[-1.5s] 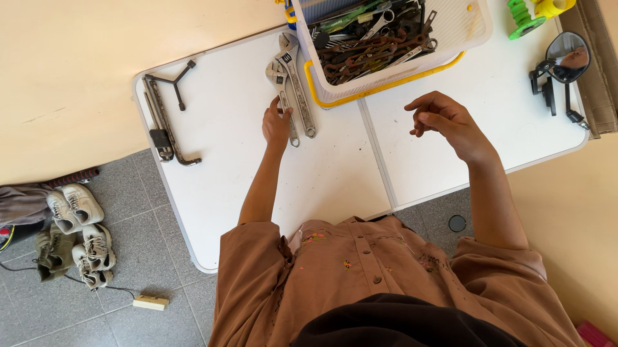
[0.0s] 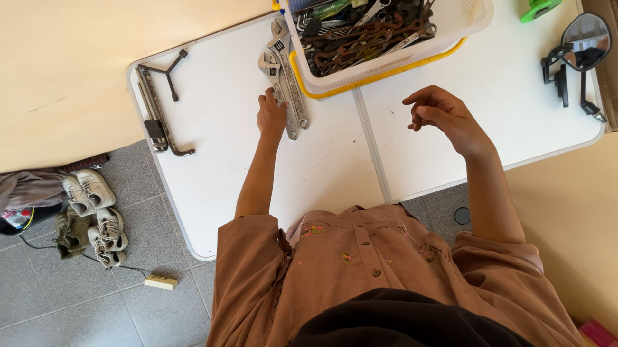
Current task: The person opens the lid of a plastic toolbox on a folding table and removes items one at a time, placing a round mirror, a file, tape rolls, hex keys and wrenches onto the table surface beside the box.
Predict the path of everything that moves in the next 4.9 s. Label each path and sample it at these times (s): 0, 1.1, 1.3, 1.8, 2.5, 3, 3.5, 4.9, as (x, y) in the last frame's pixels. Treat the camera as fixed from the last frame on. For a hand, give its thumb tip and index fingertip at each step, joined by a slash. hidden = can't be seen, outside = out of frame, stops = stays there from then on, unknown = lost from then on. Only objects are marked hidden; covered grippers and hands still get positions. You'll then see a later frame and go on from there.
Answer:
rusty turnbuckle: hidden hidden hidden (357, 11) outside outside outside (251, 91)
rusty turnbuckle: hidden hidden hidden hidden hidden hidden (345, 45) (399, 62)
left hand: (286, 104)/(271, 89) outside (337, 4)/outside (344, 32)/(341, 14) outside outside outside (260, 97)/(249, 87)
right hand: (420, 109)/(408, 104) (360, 49)/(356, 24) (364, 47)/(354, 27) (371, 15)/(363, 1) (355, 33)/(355, 23) (365, 54)/(362, 47) (364, 31)/(365, 22) (428, 69)/(432, 63)

